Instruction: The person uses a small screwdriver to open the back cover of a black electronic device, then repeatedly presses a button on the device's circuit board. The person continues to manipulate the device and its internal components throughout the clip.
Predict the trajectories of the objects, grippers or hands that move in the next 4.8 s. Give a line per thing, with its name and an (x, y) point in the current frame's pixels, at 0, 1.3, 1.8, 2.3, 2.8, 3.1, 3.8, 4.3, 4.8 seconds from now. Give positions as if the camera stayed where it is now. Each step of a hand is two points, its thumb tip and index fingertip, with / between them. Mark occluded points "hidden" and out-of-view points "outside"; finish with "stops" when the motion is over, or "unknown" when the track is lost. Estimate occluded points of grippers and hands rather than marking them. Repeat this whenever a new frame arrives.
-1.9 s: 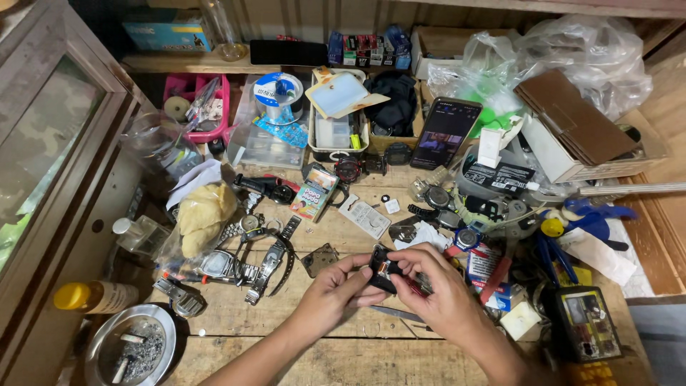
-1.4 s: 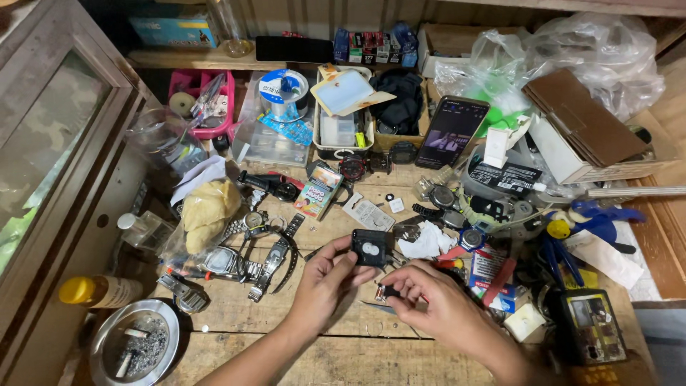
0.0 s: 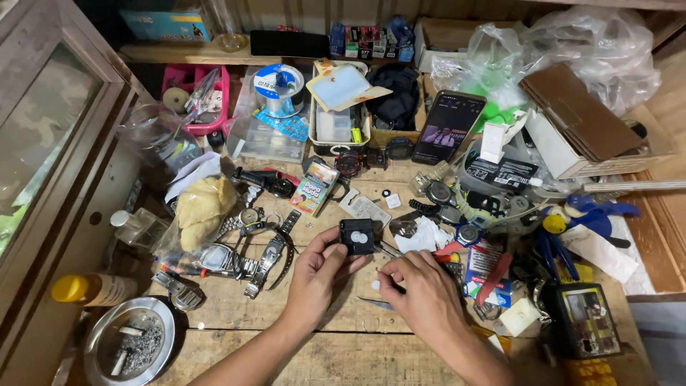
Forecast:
black square clock movement case: (357, 237) (379, 259) (380, 260) (380, 260) (381, 262) stops
small white plastic gear: (362, 238) (383, 261) (382, 262) (384, 262) (385, 264) (384, 264) (386, 276) stops
left hand: (344, 249)/(349, 230) (366, 264)/(377, 250) (365, 264)/(376, 252) (366, 265)/(376, 251) (367, 266)/(377, 253) (368, 266)/(376, 253) (368, 269)/(375, 254) (370, 267)/(372, 258) (370, 268)/(373, 260)
right hand: (384, 280)/(389, 278) (397, 262)/(393, 252) (389, 266)/(391, 253) (398, 267)/(395, 256) (396, 266)/(392, 258) (397, 267)/(393, 256) (396, 267)/(396, 256) (392, 271)/(397, 256) (397, 273)/(408, 250)

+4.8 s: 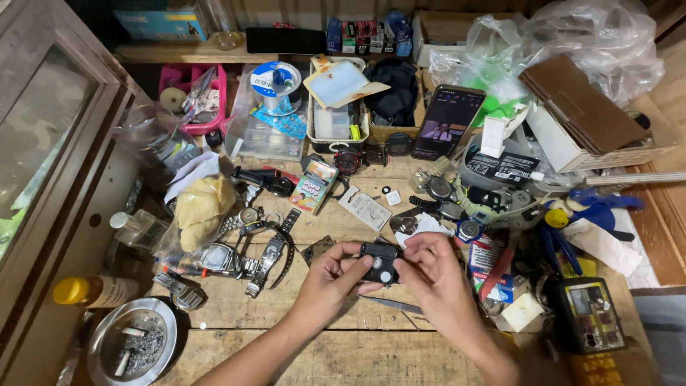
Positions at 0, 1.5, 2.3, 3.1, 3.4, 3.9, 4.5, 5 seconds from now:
black square clock movement case: (379, 263) (377, 256) (375, 252) stops
small white plastic gear: (385, 277) (384, 262) (382, 262) hidden hidden hidden hidden hidden
left hand: (370, 264)/(374, 256) (367, 260)/(373, 251) (362, 255)/(366, 249) stops
right hand: (397, 269)/(409, 246) (389, 267)/(391, 262) (384, 269)/(384, 253) (384, 269)/(382, 253) (381, 266)/(381, 253) (381, 265)/(384, 255) (386, 269)/(386, 252) (380, 266)/(380, 252)

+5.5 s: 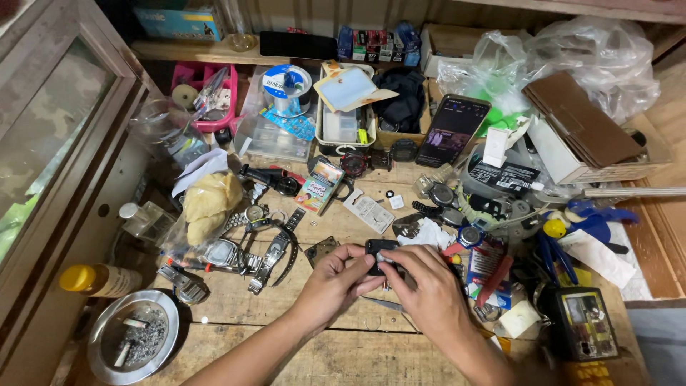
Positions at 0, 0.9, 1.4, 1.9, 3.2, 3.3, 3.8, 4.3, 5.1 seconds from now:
black square clock movement case: (381, 254) (374, 250) (379, 252) (383, 257) (376, 249) (369, 244) (370, 245) (382, 257) (382, 256)
small white plastic gear: hidden (385, 260) (388, 262) hidden (381, 250) (374, 245) (376, 246) (387, 258) (384, 258)
left hand: (370, 261)/(372, 261) (363, 255)/(363, 252) (368, 260)/(369, 256) (373, 265)/(375, 259) (362, 258)/(364, 252) (355, 252)/(356, 249) (356, 250)/(355, 249) (371, 265)/(377, 259) (370, 262)/(374, 258)
right hand: (381, 271)/(383, 252) (397, 295)/(390, 283) (393, 272)/(395, 258) (393, 271)/(394, 267) (403, 266)/(403, 255) (396, 277)/(396, 268) (391, 285)/(389, 273) (391, 271)/(391, 253) (390, 267)/(386, 255)

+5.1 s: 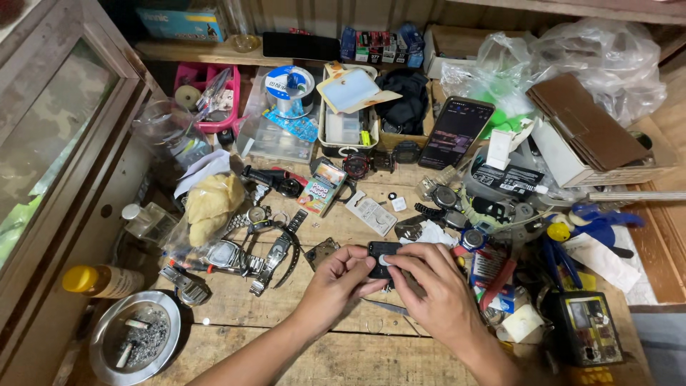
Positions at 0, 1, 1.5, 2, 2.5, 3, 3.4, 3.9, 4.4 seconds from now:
black square clock movement case: (384, 258) (385, 261) (382, 258) (366, 242) (365, 242) (366, 243) (367, 243) (370, 247) (386, 261)
small copper coil circuit module: (391, 283) (391, 283) (391, 283) (391, 283) (392, 286) (396, 284) (397, 284) (402, 277) (387, 266)
small white plastic gear: (386, 261) (390, 263) (387, 260) (373, 244) (371, 242) (371, 243) (373, 245) (375, 248) hidden
left hand: (372, 264)/(376, 260) (371, 266)/(374, 261) (368, 259)/(373, 258) (352, 248)/(354, 247) (351, 248)/(350, 245) (352, 249)/(354, 246) (353, 250)/(354, 248) (356, 253)/(358, 249) (371, 264)/(379, 259)
right hand: (392, 270)/(388, 257) (387, 273)/(390, 260) (401, 271)/(394, 262) (403, 280)/(401, 275) (378, 296)/(380, 280) (385, 293)/(388, 275) (402, 291)/(390, 276) (406, 288)/(401, 268) (394, 275)/(389, 262)

